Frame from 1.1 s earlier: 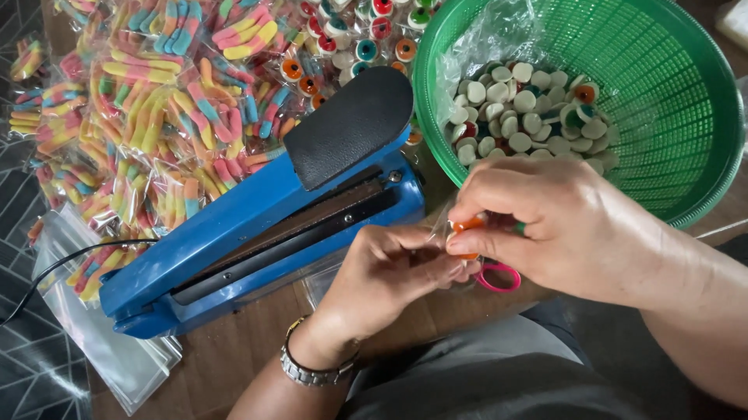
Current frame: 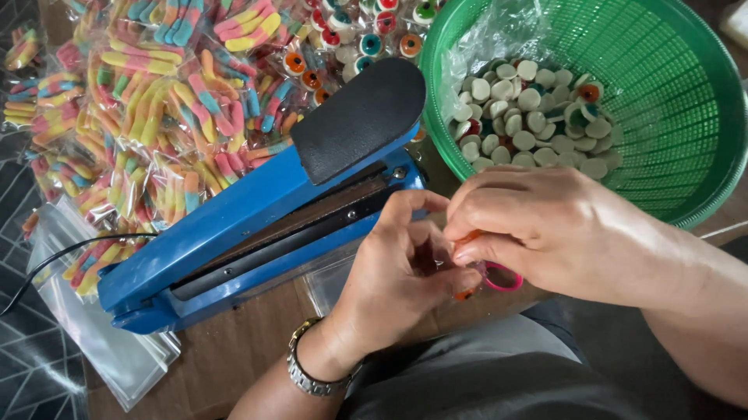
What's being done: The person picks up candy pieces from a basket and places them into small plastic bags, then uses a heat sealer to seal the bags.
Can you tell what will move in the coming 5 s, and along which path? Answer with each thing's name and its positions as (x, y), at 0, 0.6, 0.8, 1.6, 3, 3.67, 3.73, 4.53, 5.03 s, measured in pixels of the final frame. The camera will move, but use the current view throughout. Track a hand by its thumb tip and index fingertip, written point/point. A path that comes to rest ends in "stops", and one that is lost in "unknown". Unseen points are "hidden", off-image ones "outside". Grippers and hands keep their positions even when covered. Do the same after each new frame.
blue heat sealer: (267, 218) (267, 218) (267, 218) (267, 218) (267, 218) (267, 218) (267, 218) (267, 218) (289, 230)
small clear plastic bag: (458, 264) (473, 247) (471, 247) (456, 243) (320, 280) (304, 259) (306, 258) (311, 255) (320, 254)
orange eyeball candy: hidden (482, 213) (476, 213) (467, 226) (327, 277) (306, 249) (307, 248) (314, 244) (321, 242)
orange eyeball candy: (466, 240) (486, 241) (471, 244) (455, 256) (327, 299) (309, 274) (310, 274) (314, 270) (322, 268)
left hand: (483, 276)/(452, 218) (483, 277)/(484, 267) (480, 272)/(483, 263) (484, 280)/(473, 239) (347, 316)/(364, 292) (333, 282)/(348, 269) (333, 282)/(347, 269) (331, 279)/(345, 280) (337, 277)/(353, 274)
right hand: (456, 251)/(464, 251) (477, 230)/(472, 211) (474, 229)/(466, 211) (479, 232)/(450, 217) (324, 239)/(331, 221) (315, 306)/(282, 210) (313, 301)/(288, 207) (267, 244)/(279, 182) (290, 122)/(301, 94)

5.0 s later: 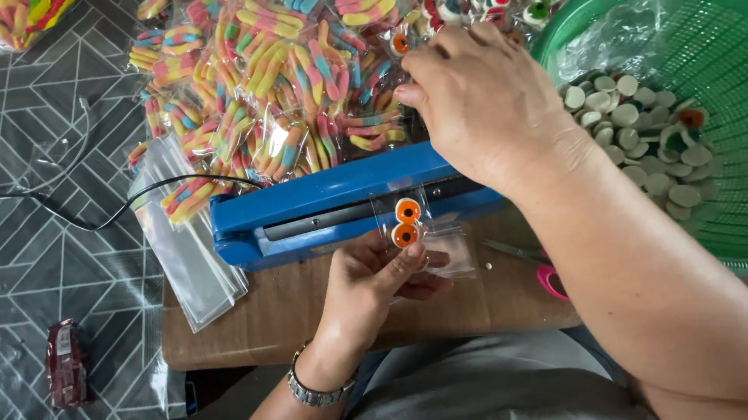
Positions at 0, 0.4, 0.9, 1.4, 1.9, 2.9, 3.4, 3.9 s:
blue heat sealer: (368, 198) (368, 201) (365, 201) (367, 199) (368, 197) (376, 197) (373, 178) (373, 178)
right hand: (406, 92)/(417, 70) (420, 107)/(422, 96) (432, 109)/(431, 109) (438, 110)/(431, 116) (430, 114)/(434, 123) (431, 106)/(436, 116) (454, 180)/(449, 157) (402, 270)/(390, 183)

